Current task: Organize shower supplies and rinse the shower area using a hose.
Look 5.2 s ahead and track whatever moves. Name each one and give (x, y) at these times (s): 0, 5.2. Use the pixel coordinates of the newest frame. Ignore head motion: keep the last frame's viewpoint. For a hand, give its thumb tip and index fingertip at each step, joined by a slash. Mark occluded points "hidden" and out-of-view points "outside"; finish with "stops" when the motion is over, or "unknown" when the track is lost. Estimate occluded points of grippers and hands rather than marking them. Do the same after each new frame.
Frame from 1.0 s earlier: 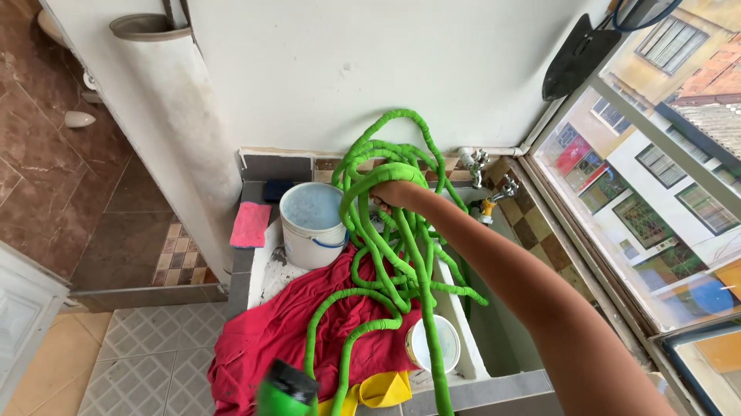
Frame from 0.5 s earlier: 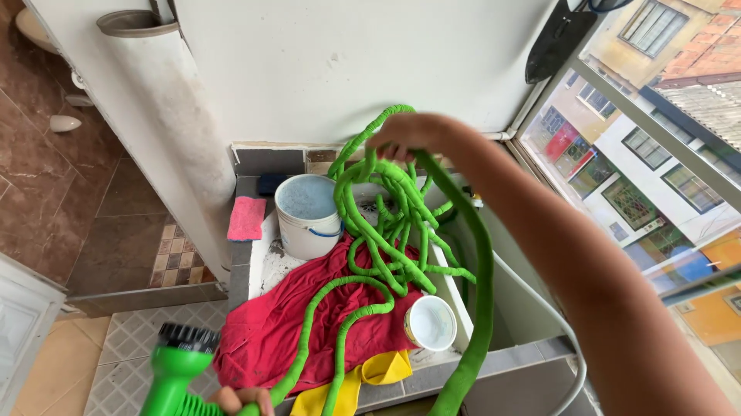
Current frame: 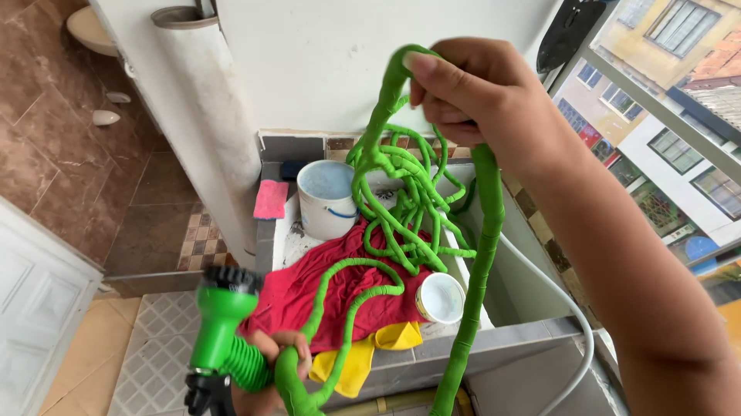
green hose with spray nozzle: (394, 220) (195, 239)
left hand: (302, 374)/(279, 366) outside/(125, 415)
right hand: (419, 70)/(423, 111) outside

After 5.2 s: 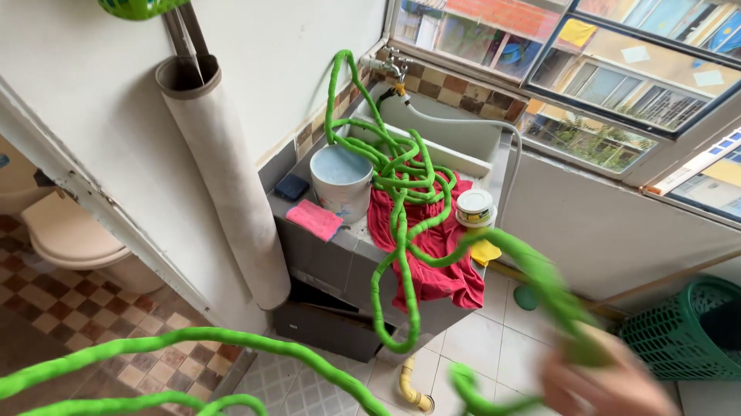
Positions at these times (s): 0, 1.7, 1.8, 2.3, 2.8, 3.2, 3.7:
green hose with spray nozzle: (401, 237) outside outside outside outside outside outside
left hand: (547, 337)/(532, 312) outside outside outside outside outside outside
right hand: (544, 360)/(548, 364) outside outside (274, 349)/(270, 353) outside (105, 267)/(101, 270) (111, 240)/(112, 234)

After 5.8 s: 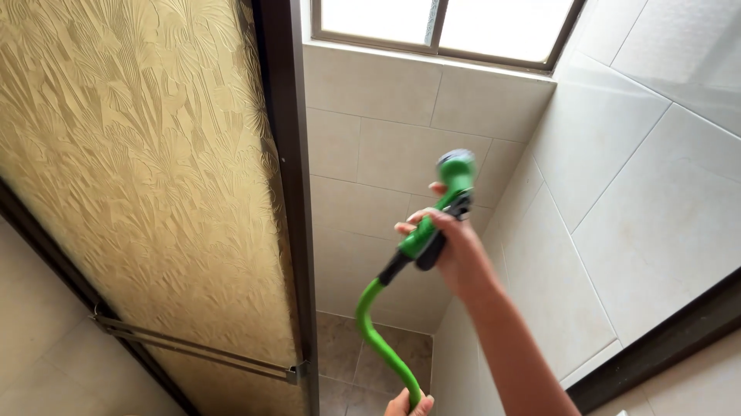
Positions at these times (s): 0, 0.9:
green hose with spray nozzle: (388, 275) (424, 243)
left hand: (429, 397)/(420, 404) (450, 392)/(438, 405)
right hand: (436, 214)/(437, 187) (417, 151)/(426, 166)

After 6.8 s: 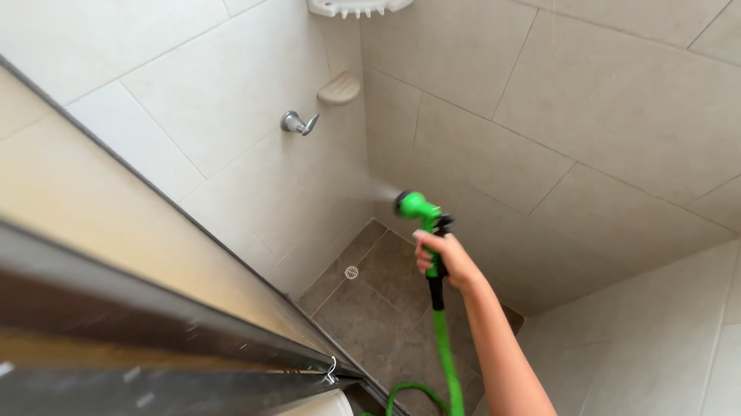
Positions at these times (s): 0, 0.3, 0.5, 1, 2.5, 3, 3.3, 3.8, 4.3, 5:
green hose with spray nozzle: (438, 303) (411, 280) (401, 262) (440, 262) (443, 362) (454, 402) outside outside outside outside
right hand: (422, 229)/(428, 241) (389, 211)/(399, 221) (372, 195)/(382, 200) (399, 215)/(410, 219) (430, 378)/(440, 378) outside outside outside outside outside

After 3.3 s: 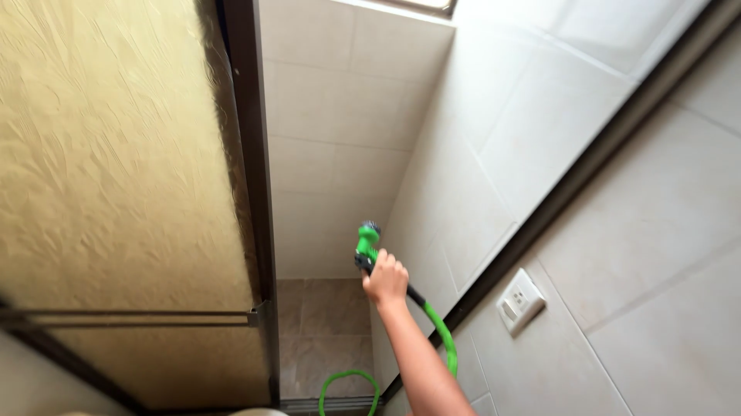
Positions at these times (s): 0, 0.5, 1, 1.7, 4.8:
green hose with spray nozzle: (419, 300) (455, 268) (458, 326) (441, 372) outside
right hand: (364, 270)/(384, 256) (399, 187)/(429, 181) (406, 249)/(432, 243) (370, 305)/(386, 301) (216, 375)/(197, 346)

